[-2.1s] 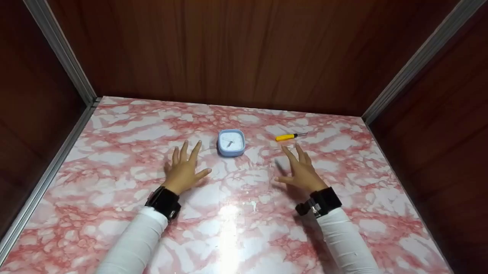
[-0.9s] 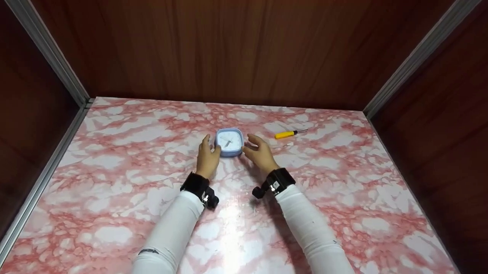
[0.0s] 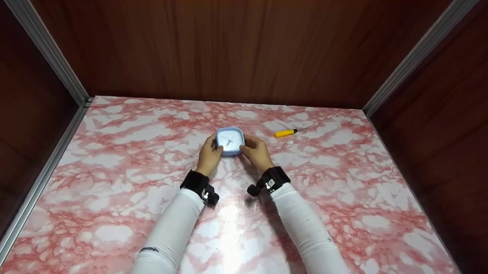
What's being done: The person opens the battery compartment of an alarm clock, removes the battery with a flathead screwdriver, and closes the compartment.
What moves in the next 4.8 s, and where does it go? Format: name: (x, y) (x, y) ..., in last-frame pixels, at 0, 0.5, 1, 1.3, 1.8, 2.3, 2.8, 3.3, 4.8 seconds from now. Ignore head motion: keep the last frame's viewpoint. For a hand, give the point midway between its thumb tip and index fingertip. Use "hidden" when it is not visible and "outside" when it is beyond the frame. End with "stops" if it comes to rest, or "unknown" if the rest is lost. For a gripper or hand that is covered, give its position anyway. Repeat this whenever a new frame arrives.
light blue alarm clock: (230, 142) (231, 142) (231, 145) (232, 147) (233, 150) (235, 156) (237, 153) (244, 154) (237, 154)
left hand: (223, 138) (224, 141) (223, 144) (224, 146) (225, 152) (227, 160) (239, 157) (246, 159) (234, 151)
right hand: (244, 138) (246, 142) (247, 143) (247, 143) (249, 146) (252, 150) (252, 145) (253, 145) (248, 139)

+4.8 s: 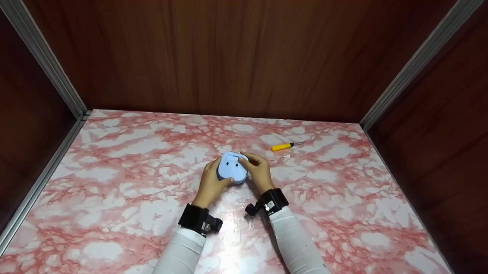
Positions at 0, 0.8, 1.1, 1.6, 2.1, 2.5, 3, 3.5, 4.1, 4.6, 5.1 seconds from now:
light blue battery cover: (238, 157) (230, 156) (229, 155) (229, 155) (229, 154) hidden hidden hidden (228, 155) stops
right hand: (244, 153) (241, 150) (240, 150) (240, 149) (236, 149) (231, 154) (231, 155) (231, 155) (233, 151) stops

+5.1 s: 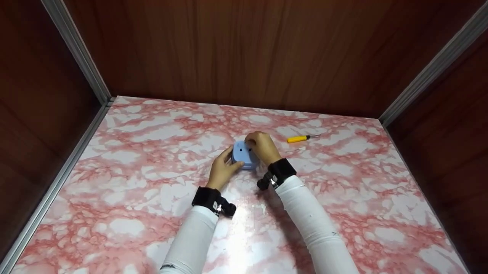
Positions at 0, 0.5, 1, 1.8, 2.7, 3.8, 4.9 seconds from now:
light blue battery cover: (243, 145) (244, 144) (254, 142) (267, 143) (285, 145) (310, 144) (320, 148)
right hand: (250, 140) (251, 139) (259, 138) (274, 145) (296, 142) (316, 140) (328, 145)

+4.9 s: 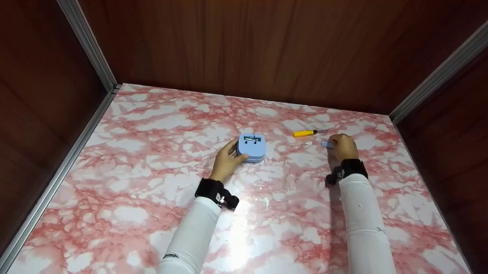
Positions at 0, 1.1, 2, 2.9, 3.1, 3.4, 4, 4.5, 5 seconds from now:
right hand: (335, 140) (332, 139) (333, 139) (313, 127) (308, 127) (302, 131) (298, 137) (299, 135) (299, 128)

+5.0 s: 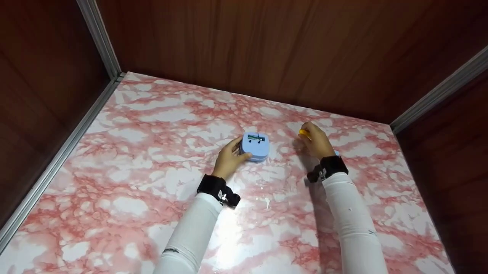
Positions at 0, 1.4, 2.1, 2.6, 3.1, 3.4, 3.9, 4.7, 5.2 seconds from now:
yellow-handled flathead screwdriver: (307, 134) (302, 130) (292, 130) (282, 128) (280, 128) (279, 128) (276, 127) (269, 125) (271, 125)
right hand: (304, 131) (322, 114) (312, 115) (299, 113) (295, 114) (295, 114) (290, 114) (276, 111) (281, 108)

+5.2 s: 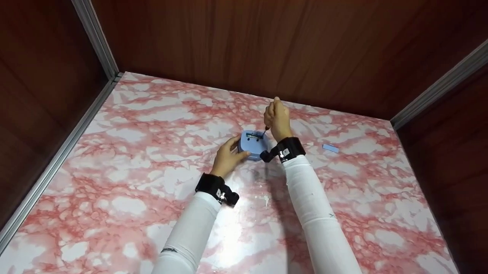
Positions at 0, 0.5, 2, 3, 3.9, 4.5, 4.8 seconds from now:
yellow-handled flathead screwdriver: (269, 123) (272, 123) (285, 130) (273, 125) (285, 130) (275, 123) (277, 124)
right hand: (279, 105) (283, 104) (304, 118) (286, 108) (305, 118) (289, 106) (295, 106)

